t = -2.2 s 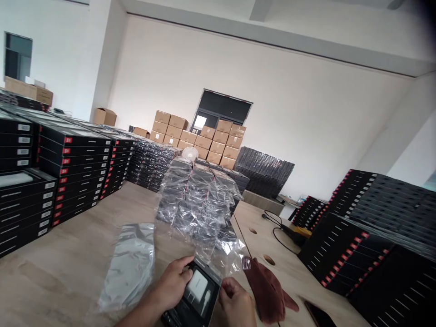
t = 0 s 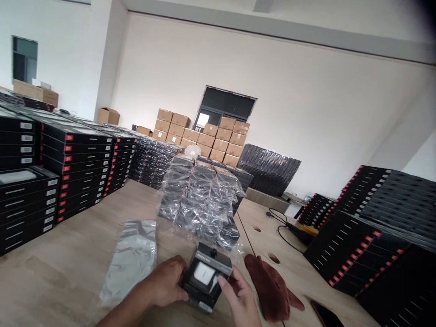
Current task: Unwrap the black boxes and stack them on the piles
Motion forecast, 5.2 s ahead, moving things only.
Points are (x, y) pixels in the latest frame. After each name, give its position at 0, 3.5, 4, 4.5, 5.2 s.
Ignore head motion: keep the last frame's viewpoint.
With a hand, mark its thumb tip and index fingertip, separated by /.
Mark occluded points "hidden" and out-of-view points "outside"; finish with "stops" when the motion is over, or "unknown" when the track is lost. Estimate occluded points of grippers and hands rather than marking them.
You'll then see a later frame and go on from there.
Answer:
black product box: (22, 181) hidden (179, 268) (200, 290) (194, 297)
clear plastic bag: hidden (131, 251) (157, 230) (238, 257) (213, 261)
right hand: (220, 275)/(218, 261) (142, 256)/(141, 257) (168, 226)/(168, 232) (253, 260)/(251, 258) (217, 283)/(211, 277)

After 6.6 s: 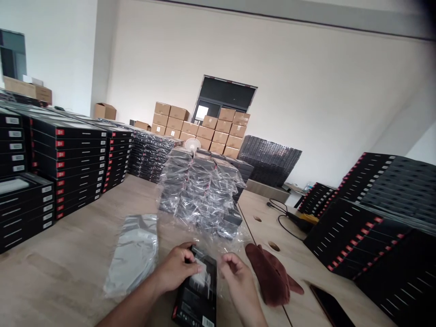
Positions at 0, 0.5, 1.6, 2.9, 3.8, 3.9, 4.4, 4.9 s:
black product box: (198, 290) (195, 290) (195, 298) (198, 304) (200, 299) (200, 298) (207, 302) (203, 288)
clear plastic bag: (217, 252) (217, 251) (227, 251) (225, 250) (224, 252) (225, 251) (219, 252) (221, 244)
left hand: (201, 268)/(198, 270) (199, 262)/(196, 266) (200, 283)/(204, 266) (202, 291)/(204, 266) (198, 274)/(204, 260) (198, 274)/(204, 260) (206, 282)/(213, 282) (198, 262)/(202, 247)
right hand: (215, 261)/(217, 268) (218, 272)/(214, 258) (220, 259)/(220, 266) (214, 260)/(211, 270) (222, 261)/(222, 270) (222, 262)/(224, 269) (227, 259)/(229, 261) (229, 257)/(231, 257)

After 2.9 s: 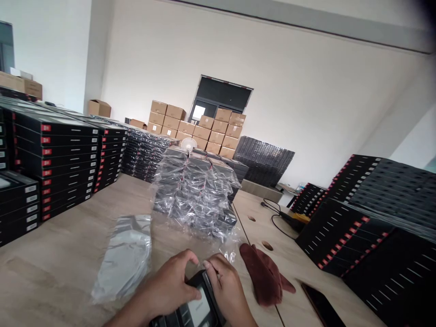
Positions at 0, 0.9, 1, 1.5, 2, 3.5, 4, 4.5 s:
black product box: (191, 307) (193, 301) (193, 300) (200, 304) (196, 290) (201, 267) stops
clear plastic bag: (219, 251) (219, 252) (219, 252) (213, 253) (216, 244) (207, 246) (204, 260) (201, 268)
left hand: (195, 293)/(198, 267) (192, 276)/(198, 261) (192, 275)/(198, 261) (199, 284)/(207, 283) (192, 263)/(196, 248) (193, 252)/(191, 242) (191, 269)/(194, 256) (179, 292)/(188, 274)
right hand: (208, 261)/(205, 272) (216, 262)/(216, 271) (216, 262)/(217, 270) (221, 260)/(223, 262) (223, 257)/(225, 258) (217, 264)/(218, 248) (213, 271)/(209, 253) (213, 269)/(210, 251)

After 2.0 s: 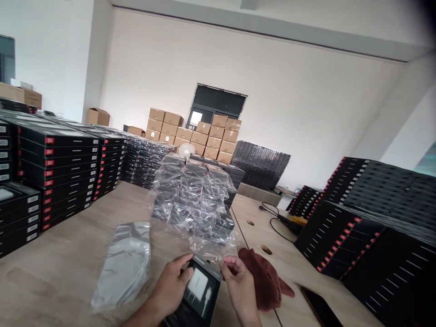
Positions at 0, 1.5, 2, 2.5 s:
black product box: (195, 295) (199, 271) stops
clear plastic bag: (213, 249) (205, 250) (201, 264) (199, 273)
left hand: (190, 269)/(194, 253) (191, 256)/(189, 247) (189, 274)/(192, 261) (178, 298)/(187, 280)
right hand: (221, 261)/(223, 262) (214, 267)/(215, 252) (210, 274)/(207, 257) (210, 273)/(208, 255)

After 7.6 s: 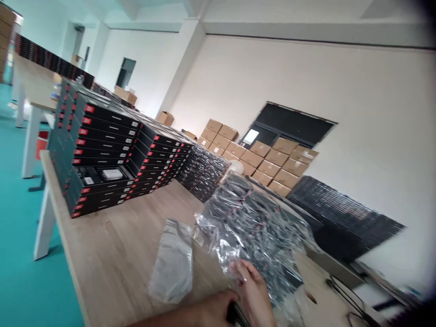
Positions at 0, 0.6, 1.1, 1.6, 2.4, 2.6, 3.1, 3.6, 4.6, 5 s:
black product box: (238, 315) outside outside outside outside outside outside outside outside outside
clear plastic bag: (219, 249) (281, 324) (259, 319) (259, 319) outside outside outside (266, 326) outside (267, 319)
left hand: (227, 317)/(226, 295) (251, 324)/outside (241, 320)/(233, 325) (242, 323)/(227, 324) (237, 322)/(233, 314) (233, 322)/(233, 290) outside/(237, 325) outside/(232, 317) (234, 326)/(238, 323) (232, 309)/(238, 302)
right hand: (235, 262)/(232, 263) outside outside outside outside outside outside outside outside outside

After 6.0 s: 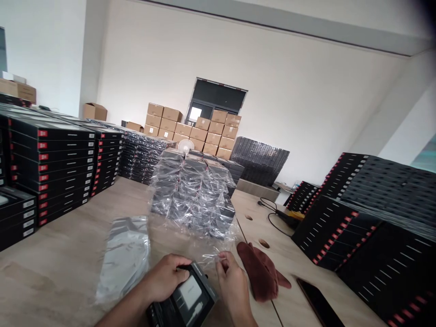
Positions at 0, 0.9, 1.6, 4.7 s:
black product box: (184, 299) (185, 282) (187, 280) (209, 270)
clear plastic bag: (211, 252) (211, 243) (206, 239) (207, 273)
left hand: (188, 273)/(195, 262) (185, 253)/(187, 241) (184, 253)/(189, 248) (201, 302)/(202, 267)
right hand: (218, 259)/(218, 258) (214, 263)/(213, 267) (213, 254)/(212, 254) (231, 247)/(222, 249)

